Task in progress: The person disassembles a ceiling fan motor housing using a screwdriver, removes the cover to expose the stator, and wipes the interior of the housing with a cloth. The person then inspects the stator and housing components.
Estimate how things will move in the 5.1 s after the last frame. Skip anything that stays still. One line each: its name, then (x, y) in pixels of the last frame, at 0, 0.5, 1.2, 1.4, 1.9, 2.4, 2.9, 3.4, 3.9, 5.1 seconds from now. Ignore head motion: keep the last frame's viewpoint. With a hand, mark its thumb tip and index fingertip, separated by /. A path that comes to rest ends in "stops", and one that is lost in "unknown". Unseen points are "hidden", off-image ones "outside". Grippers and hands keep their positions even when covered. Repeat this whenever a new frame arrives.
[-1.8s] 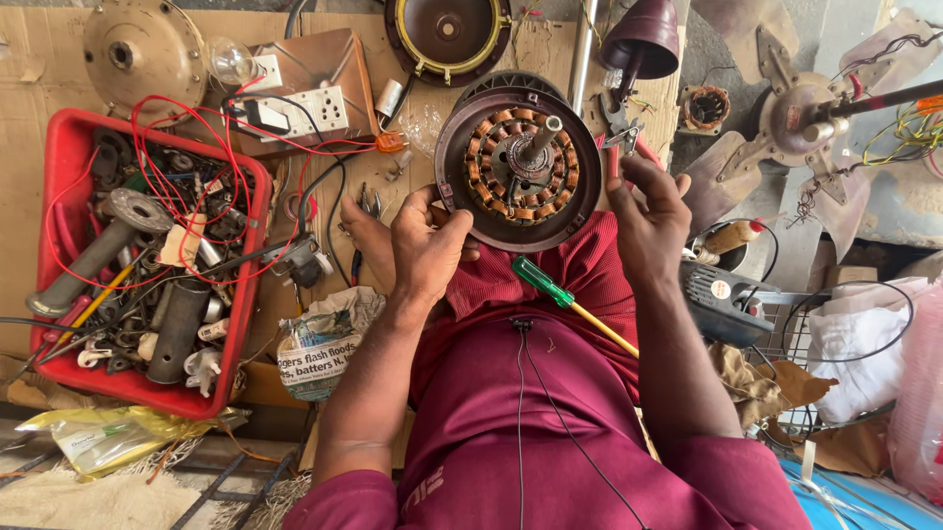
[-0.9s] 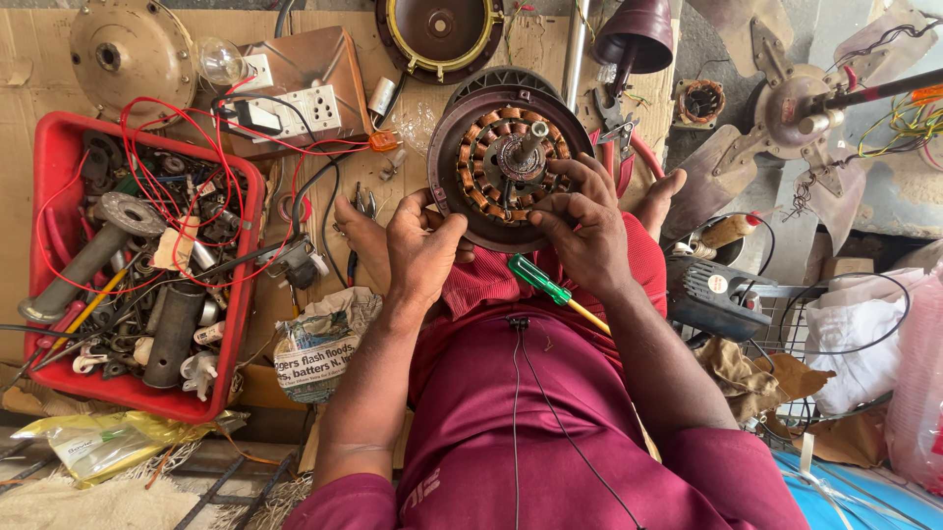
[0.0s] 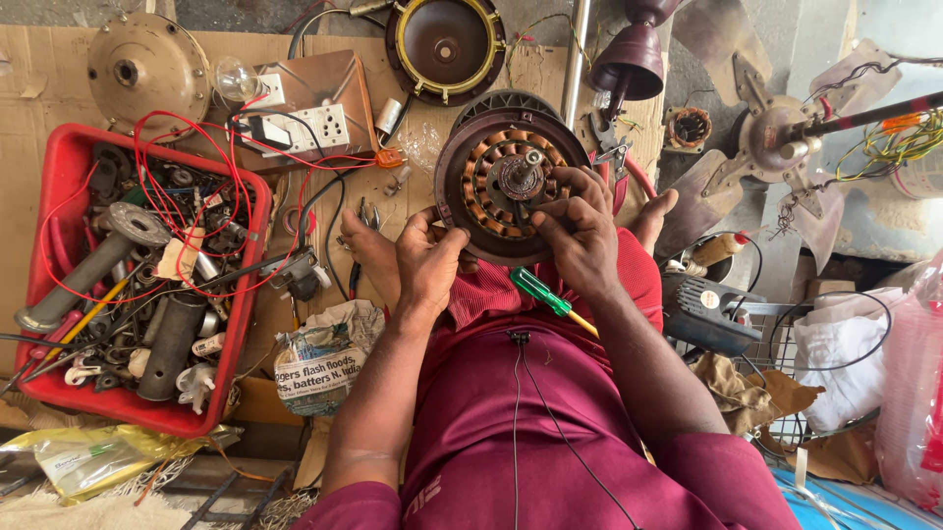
maroon fan motor housing with copper stator: (514, 184) (511, 184) (507, 188) (508, 188) (507, 188) (509, 193) (510, 225) (507, 217) (502, 194) (507, 191)
left hand: (463, 228)/(453, 209) (464, 228)/(455, 212) (445, 227)/(453, 222) (437, 227)/(446, 220) (444, 232)/(446, 219) (410, 194)/(403, 195) (460, 21)/(463, 41) (393, 145)/(403, 158) (459, 190)/(471, 167) (454, 184)/(469, 170)
right hand: (535, 221)/(539, 213) (554, 214)/(589, 160) (570, 199)/(602, 161) (617, 205)/(627, 218) (604, 217)/(607, 230) (605, 236)/(604, 250) (591, 245)/(591, 247) (586, 243)/(584, 241) (565, 226)/(561, 245) (590, 210)/(581, 215)

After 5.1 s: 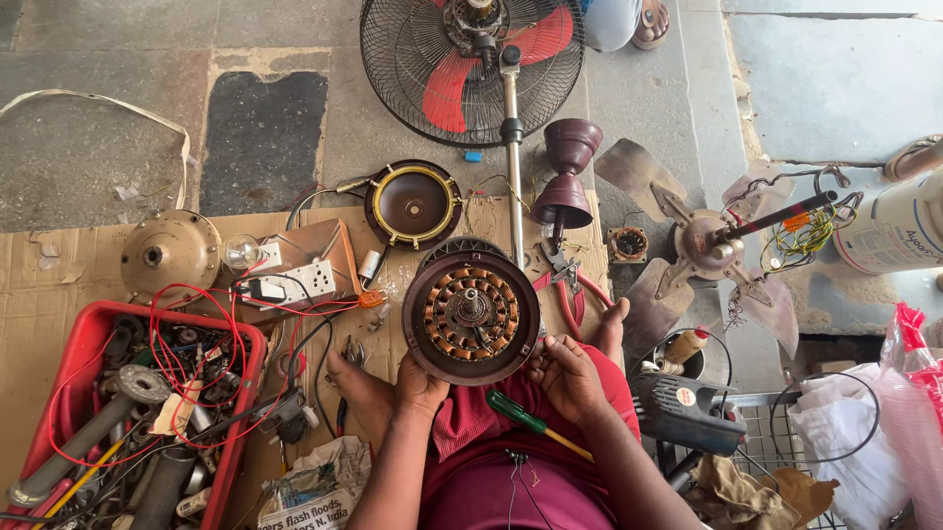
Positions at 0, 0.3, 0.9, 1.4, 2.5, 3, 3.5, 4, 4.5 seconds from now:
left hand: (426, 316)/(438, 302) (425, 317)/(438, 304) (424, 316)/(437, 304) (422, 314)/(437, 303) (426, 320)/(441, 303) (424, 321)/(438, 306) (426, 321)/(439, 305) (426, 319)/(439, 302) (411, 320)/(419, 307)

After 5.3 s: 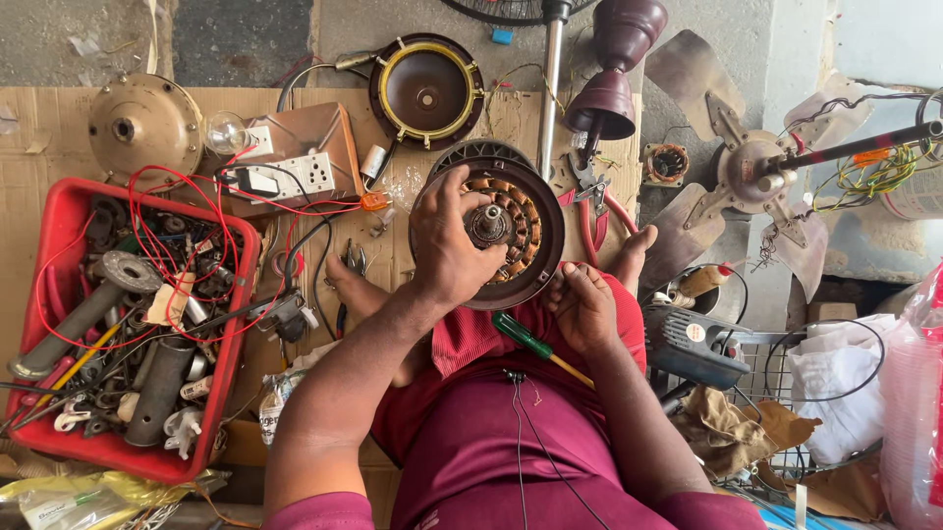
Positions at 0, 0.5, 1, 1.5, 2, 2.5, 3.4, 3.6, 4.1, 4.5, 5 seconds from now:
maroon fan motor housing with copper stator: (489, 231) (487, 233) (487, 237) (489, 263) (505, 262) (498, 230) (496, 233) (497, 229) (496, 227) (497, 231) (496, 236)
left hand: (502, 236)/(465, 159) (505, 240)/(462, 169) (472, 203)/(398, 106) (436, 159)/(439, 135) (430, 131)/(430, 133) (475, 234)/(483, 210) (465, 186)/(482, 178) (433, 208)/(445, 205) (424, 222)/(432, 219) stops
right hand: (565, 244)/(563, 256) (566, 246)/(562, 256) (561, 247)/(560, 255) (561, 248)/(562, 263) (563, 219)/(548, 210) (545, 189)/(530, 181) (546, 214)/(535, 207) (548, 217)/(538, 211) (555, 230)/(552, 228) (550, 246)/(547, 243) (564, 274)/(547, 245)

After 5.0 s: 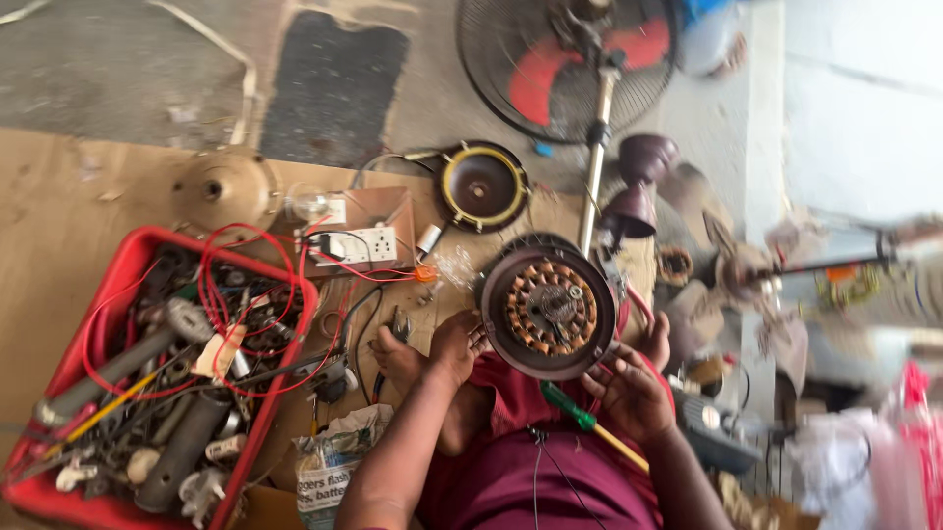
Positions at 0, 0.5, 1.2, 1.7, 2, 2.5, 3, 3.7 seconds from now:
left hand: (478, 297)/(483, 292) (475, 292)/(482, 289) (515, 300)/(481, 262) (546, 343)/(523, 311) (552, 349)/(521, 299) (551, 358)/(520, 291) (565, 367)/(517, 273) (510, 330)/(486, 258)
right hand: (618, 350)/(598, 323) (594, 352)/(576, 327) stops

